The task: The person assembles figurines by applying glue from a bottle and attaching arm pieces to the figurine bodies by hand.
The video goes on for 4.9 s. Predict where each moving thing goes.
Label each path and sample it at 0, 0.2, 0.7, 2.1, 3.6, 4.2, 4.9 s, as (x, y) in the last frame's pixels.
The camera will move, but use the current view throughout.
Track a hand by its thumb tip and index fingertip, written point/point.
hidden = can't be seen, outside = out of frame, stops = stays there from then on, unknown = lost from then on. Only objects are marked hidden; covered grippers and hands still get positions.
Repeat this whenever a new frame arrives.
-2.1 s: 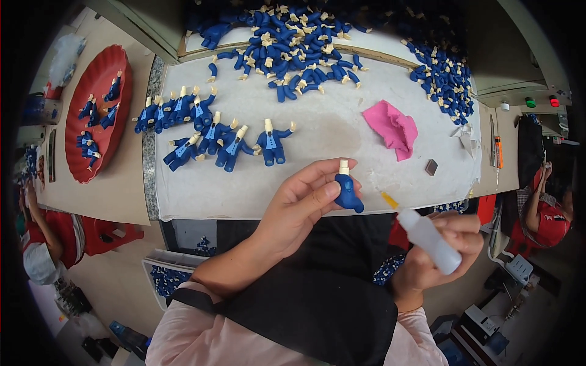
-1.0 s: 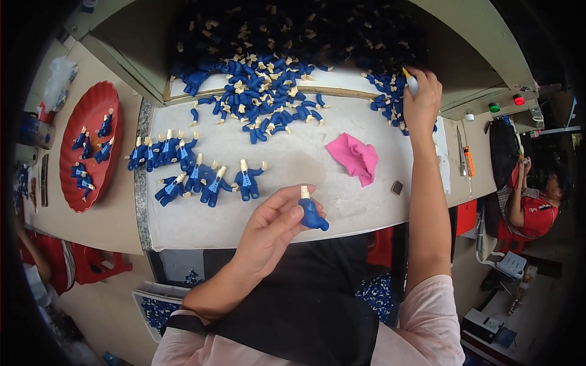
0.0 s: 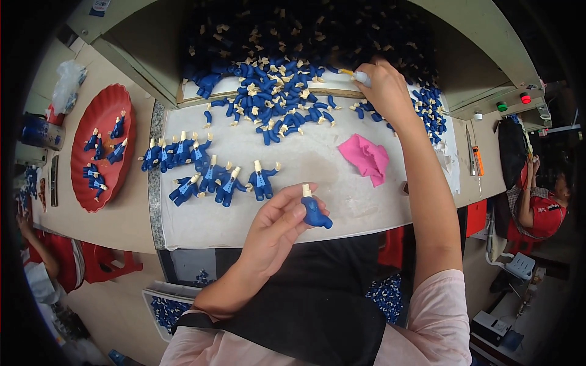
glue bottle with yellow nozzle: (362, 78) (388, 81) (390, 220) (363, 260) (358, 264) (361, 261) (367, 274)
blue figurine body: (316, 211) (314, 211) (333, 217) (330, 227) (325, 231) (332, 233) (334, 237)
blue figurine arm piece: hidden hidden (360, 219) (334, 237) (327, 240) (324, 229) (327, 245)
right hand: (361, 81)/(361, 69) (368, 87)/(368, 76) (357, 228)/(369, 215) (335, 244)/(341, 232) (327, 251)/(337, 236) (331, 251)/(341, 237) (335, 257)/(344, 246)

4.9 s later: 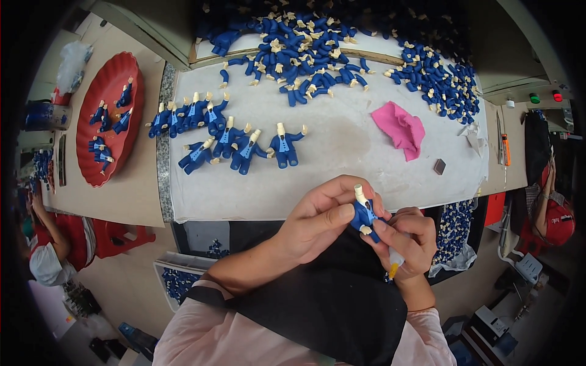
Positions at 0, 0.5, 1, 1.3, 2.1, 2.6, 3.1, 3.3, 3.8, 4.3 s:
glue bottle with yellow nozzle: (396, 258) (404, 246) (400, 227) (396, 238) (397, 239) (399, 231) (391, 231) (388, 230) (325, 189) (379, 199)
blue figurine body: (365, 215) (371, 210) (368, 203) (368, 205) (370, 216) (370, 202) (369, 205) (367, 204) (207, 182) (303, 209)
blue figurine arm piece: (359, 223) (370, 223) (374, 214) (368, 218) (373, 227) (373, 214) (367, 220) (364, 220) (198, 191) (303, 221)
blue figurine with two arms: (284, 146) (284, 146) (284, 146) (284, 146) (284, 146) (284, 146) (284, 146) (284, 146) (284, 146) (338, 171)
left hand: (351, 210)/(369, 195) (358, 212)/(376, 192) (366, 221)/(372, 181) (363, 217)/(374, 179) (369, 233)/(381, 199) (364, 209)/(373, 173) (359, 209)/(375, 184) (359, 209)/(374, 187) (177, 203)/(192, 147) (294, 222)/(303, 175)
right hand: (362, 236)/(375, 225) (365, 228)/(379, 219) (364, 215)/(379, 202) (369, 216)/(381, 209) (369, 221)/(381, 214) (361, 221)/(385, 204) (355, 225)/(369, 201) (354, 223)/(368, 202) (312, 184)/(311, 162) (348, 189)/(360, 180)

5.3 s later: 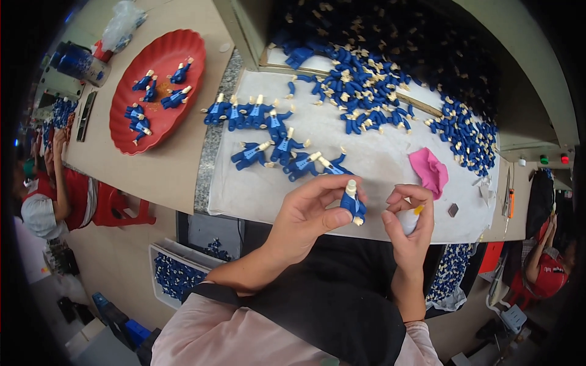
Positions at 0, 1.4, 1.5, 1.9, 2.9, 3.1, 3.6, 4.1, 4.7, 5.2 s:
glue bottle with yellow nozzle: (407, 220) (419, 227) (419, 226) (418, 231) (453, 250) (443, 268) (428, 268) stops
blue figurine body: (352, 203) (382, 221) (382, 221) (383, 221) (385, 220) (384, 225) (385, 227) (384, 227) (385, 225) (384, 219)
blue figurine arm piece: (354, 215) hidden hidden hidden hidden hidden hidden hidden hidden (374, 209)
left hand: (349, 220)/(349, 180) (380, 235)/(392, 211) (381, 234)/(392, 209) (381, 233)/(390, 209) (376, 208)/(391, 197) (377, 212)/(394, 203) (381, 213)/(396, 205) (381, 214)/(395, 206) (382, 216)/(394, 204) (383, 218)/(390, 200)
right hand: (381, 214)/(396, 186) (391, 228)/(397, 218) (392, 228)/(398, 218) (393, 230)/(399, 220) (441, 255)/(461, 241) (421, 286)/(455, 261) (394, 282)/(437, 265) (392, 282)/(435, 265) (393, 274)/(435, 262) (391, 276)/(432, 263)

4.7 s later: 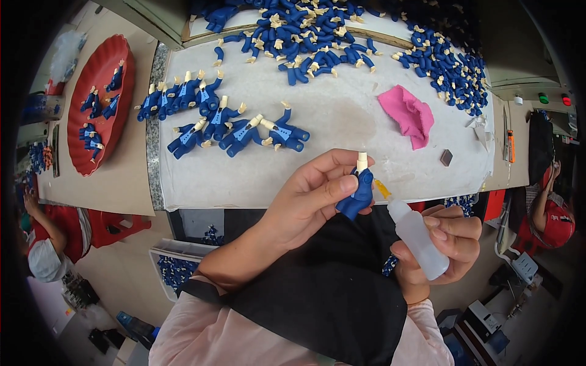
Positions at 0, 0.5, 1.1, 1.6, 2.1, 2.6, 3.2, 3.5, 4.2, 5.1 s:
glue bottle with yellow nozzle: (418, 240) (414, 242) (423, 236) (450, 101) (387, 65) (434, 141) (417, 198) (419, 205) (420, 205) (403, 62)
blue figurine body: (358, 190) (356, 183) (360, 181) (352, 177) (344, 174) (353, 177) (352, 179) hidden hidden (345, 177)
blue figurine arm piece: hidden hidden hidden hidden (367, 64) (400, 122) (392, 158) (397, 164) (398, 166) (373, 133)
right hand: (375, 254)/(429, 234) (373, 255)/(425, 236) (386, 247)/(438, 225) (430, 97)/(437, 88) (374, 71)/(381, 59) (404, 133)/(405, 117) (391, 173)/(394, 161) (393, 177)/(398, 167) (398, 176)/(401, 172) (392, 63)/(391, 50)

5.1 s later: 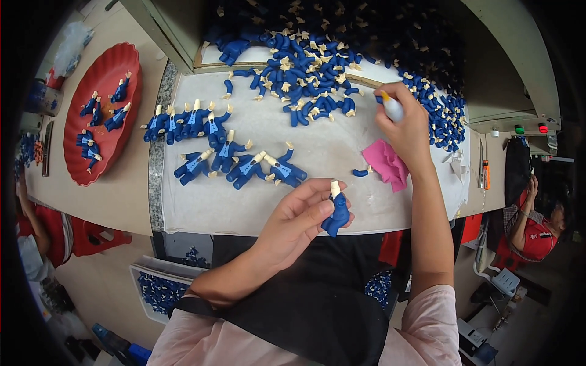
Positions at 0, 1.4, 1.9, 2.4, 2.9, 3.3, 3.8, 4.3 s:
glue bottle with yellow nozzle: (392, 108) (404, 238) (402, 234) (397, 244) (390, 228) (388, 224) (384, 227) (376, 258)
blue figurine body: (337, 211) (358, 219) (358, 218) (356, 220) (351, 214) (348, 211) (347, 210) (348, 225)
blue figurine arm piece: hidden (344, 215) (343, 216) (341, 217) (338, 213) (337, 209) (335, 207) hidden
blue figurine arm piece: (379, 99) (372, 218) (367, 220) (370, 222) (363, 210) (360, 207) (358, 207) (358, 224)
left hand: (330, 205)/(341, 186) (352, 228)/(358, 209) (349, 225)/(357, 214) (351, 227)/(354, 208) (348, 218)/(350, 202) (347, 215)/(346, 199) (344, 214)/(345, 198) (345, 228)/(349, 214)
right hand: (382, 109)/(382, 97) (375, 223)/(380, 216) (370, 224)/(376, 219) (372, 231)/(376, 219) (367, 229)/(370, 208) (366, 216)/(369, 208) (365, 216)/(368, 208) (365, 237)/(366, 225)

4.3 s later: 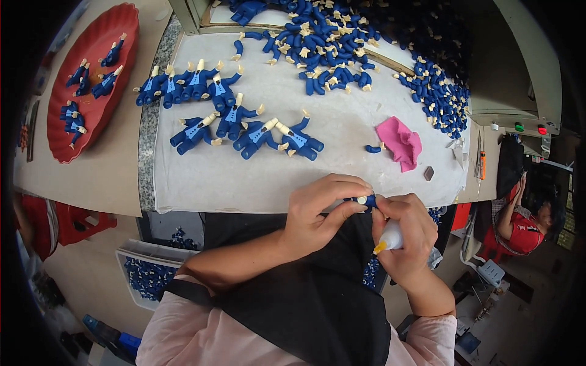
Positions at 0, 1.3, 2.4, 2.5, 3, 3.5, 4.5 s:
glue bottle with yellow nozzle: (391, 237) (396, 202) (383, 239) (388, 236) (406, 214) (391, 206) (413, 183)
blue figurine body: (363, 202) (363, 186) (375, 198) (377, 197) (368, 194) (355, 188) (190, 154)
blue figurine arm piece: hidden (348, 183) (357, 204) (359, 204) (355, 197) (341, 185) hidden
blue figurine arm piece: (373, 201) (372, 183) hidden hidden (384, 188) (368, 186) hidden
left hand: (358, 205)/(365, 190) (356, 187)/(360, 174) (358, 187)/(376, 175) (359, 186)/(377, 175) (358, 194)/(361, 166) (353, 195)/(358, 175) (304, 167)/(312, 141)
right hand: (378, 215)/(384, 202) (375, 192)/(379, 184) (369, 206)/(385, 193) (372, 205)/(389, 191) (377, 204)/(393, 182) (365, 193)/(374, 184) (388, 172)/(392, 166)

